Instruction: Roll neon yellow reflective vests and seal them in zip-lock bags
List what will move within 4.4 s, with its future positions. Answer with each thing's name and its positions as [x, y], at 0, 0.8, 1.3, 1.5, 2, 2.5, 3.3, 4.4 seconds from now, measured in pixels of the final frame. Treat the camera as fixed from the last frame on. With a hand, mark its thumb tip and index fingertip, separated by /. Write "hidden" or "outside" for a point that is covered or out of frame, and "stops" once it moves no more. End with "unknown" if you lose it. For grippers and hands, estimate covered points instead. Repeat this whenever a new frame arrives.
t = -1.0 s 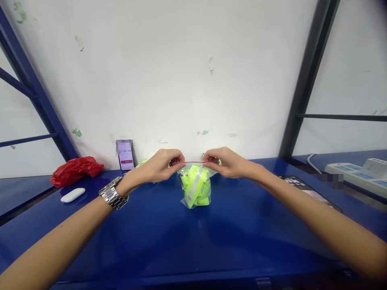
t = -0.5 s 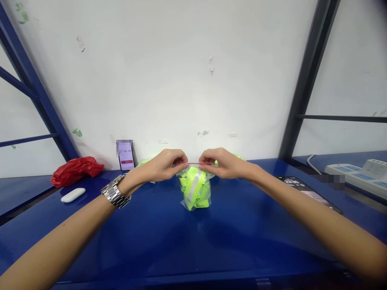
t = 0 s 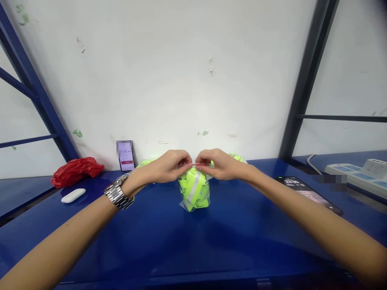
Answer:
zip-lock bag packed with a neon yellow vest: [195, 188] [195, 189] [194, 189] [194, 189] [194, 190] [193, 192] [195, 191] [185, 164]
left hand: [191, 166]/[189, 169] [193, 167]/[189, 171] [191, 167]/[187, 171] [191, 168]/[187, 172] [195, 168]/[188, 171] [197, 170]/[191, 172] [178, 166]/[176, 170] [180, 179]/[180, 182]
right hand: [199, 168]/[201, 170] [199, 167]/[200, 170] [199, 167]/[200, 170] [199, 168]/[201, 171] [199, 169]/[200, 171] [207, 169]/[202, 172] [218, 169]/[211, 170] [202, 178]/[199, 174]

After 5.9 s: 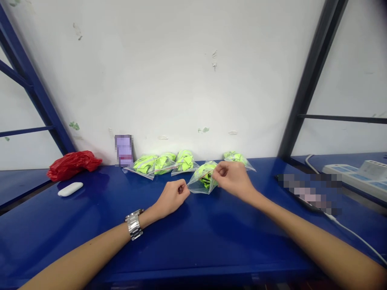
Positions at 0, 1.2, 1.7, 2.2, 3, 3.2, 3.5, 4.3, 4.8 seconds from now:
neon yellow reflective vest: [206, 175] [202, 184] [204, 189] [197, 197] [190, 188] [180, 173] [189, 187] [193, 188] [197, 195]
clear zip-lock bag: [203, 178] [200, 188] [204, 176] [215, 166] stops
left hand: [187, 189]/[183, 195] [191, 194]/[189, 189] [188, 198]/[195, 202] [186, 206]/[186, 211] [184, 179]/[178, 171] [181, 181]/[175, 162] [192, 221]/[198, 187] [167, 172]/[156, 182] [167, 202]/[169, 206]
right hand: [214, 177]/[214, 181] [212, 169]/[215, 177] [210, 155]/[209, 161] [218, 143]/[214, 144] [190, 184]/[193, 161] [197, 182]/[191, 166] [213, 170]/[206, 165] [231, 198]/[224, 206] [226, 216]/[208, 184]

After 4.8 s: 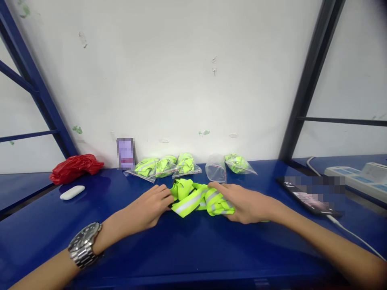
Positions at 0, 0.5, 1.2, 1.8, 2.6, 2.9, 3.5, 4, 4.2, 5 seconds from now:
neon yellow reflective vest: [198, 198] [182, 164] [183, 178] [189, 175] stops
left hand: [168, 205]/[170, 209] [167, 180]/[174, 179] [184, 210]/[183, 183] [185, 204]/[187, 182] [176, 197]/[177, 175] [183, 202]/[185, 180] [182, 204]/[187, 181] [186, 205]/[189, 181] [187, 206]/[190, 181] [184, 203]/[186, 180]
right hand: [227, 219]/[209, 187] [203, 141]/[190, 133] [191, 209]/[185, 191] [192, 203]/[186, 187] [204, 193]/[199, 188] [200, 200]/[194, 193] [200, 199]/[196, 194] [195, 208]/[190, 189] [195, 208]/[190, 189] [197, 203]/[193, 191]

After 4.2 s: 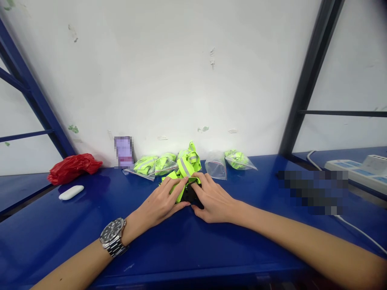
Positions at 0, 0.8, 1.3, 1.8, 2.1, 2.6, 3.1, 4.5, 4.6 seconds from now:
left hand: [188, 204]/[190, 178] [184, 201]/[185, 178] [196, 213]/[200, 212] [182, 178]/[184, 183] [186, 175]/[184, 168] [178, 171]/[174, 164] [188, 177]/[187, 169] [186, 182]/[188, 179] [186, 182]/[189, 180]
right hand: [195, 205]/[190, 187] [197, 201]/[193, 188] [196, 193]/[193, 180] [197, 194]/[193, 182] [194, 201]/[189, 190] [182, 218]/[179, 208] [202, 169]/[201, 168] [200, 181]/[202, 174] [200, 181]/[201, 175]

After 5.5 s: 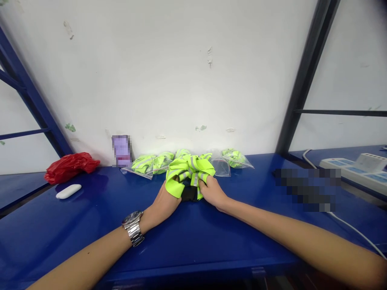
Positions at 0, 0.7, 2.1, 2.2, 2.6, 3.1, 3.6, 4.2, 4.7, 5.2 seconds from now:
neon yellow reflective vest: [189, 175] [193, 176] [186, 176] [186, 176] [184, 177] [186, 174] [185, 182] [188, 180] [191, 189] [188, 188]
left hand: [183, 187]/[190, 179] [208, 205]/[204, 194] [192, 196]/[194, 197] [189, 198]/[189, 198] [184, 206]/[186, 210] [188, 209]/[192, 194] [184, 210]/[184, 198] [180, 197]/[181, 196] [182, 197]/[182, 194] [184, 196]/[185, 192]
right hand: [199, 182]/[196, 185] [198, 174]/[192, 180] [190, 191]/[189, 198] [190, 191]/[189, 197] [178, 207]/[185, 195] [177, 227]/[182, 199] [191, 211]/[187, 194] [190, 200]/[188, 195] [188, 190]/[196, 197] [191, 188]/[195, 187]

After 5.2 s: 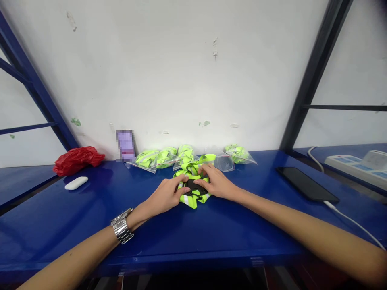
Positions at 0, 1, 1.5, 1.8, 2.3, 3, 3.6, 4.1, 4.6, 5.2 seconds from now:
left hand: [189, 188]/[189, 184] [188, 200]/[188, 187] [186, 192]/[188, 187] [191, 188]/[189, 185] [189, 198]/[193, 187] [193, 188]/[197, 172] [191, 180]/[195, 177] [189, 182]/[193, 174] [184, 195]/[190, 176] [186, 195]/[190, 172]
right hand: [195, 181]/[199, 180] [193, 199]/[193, 187] [192, 194]/[195, 187] [191, 198]/[193, 182] [198, 191]/[193, 188] [198, 186]/[202, 187] [193, 196]/[194, 181] [193, 194]/[192, 184] [195, 191]/[194, 183] [196, 185]/[194, 180]

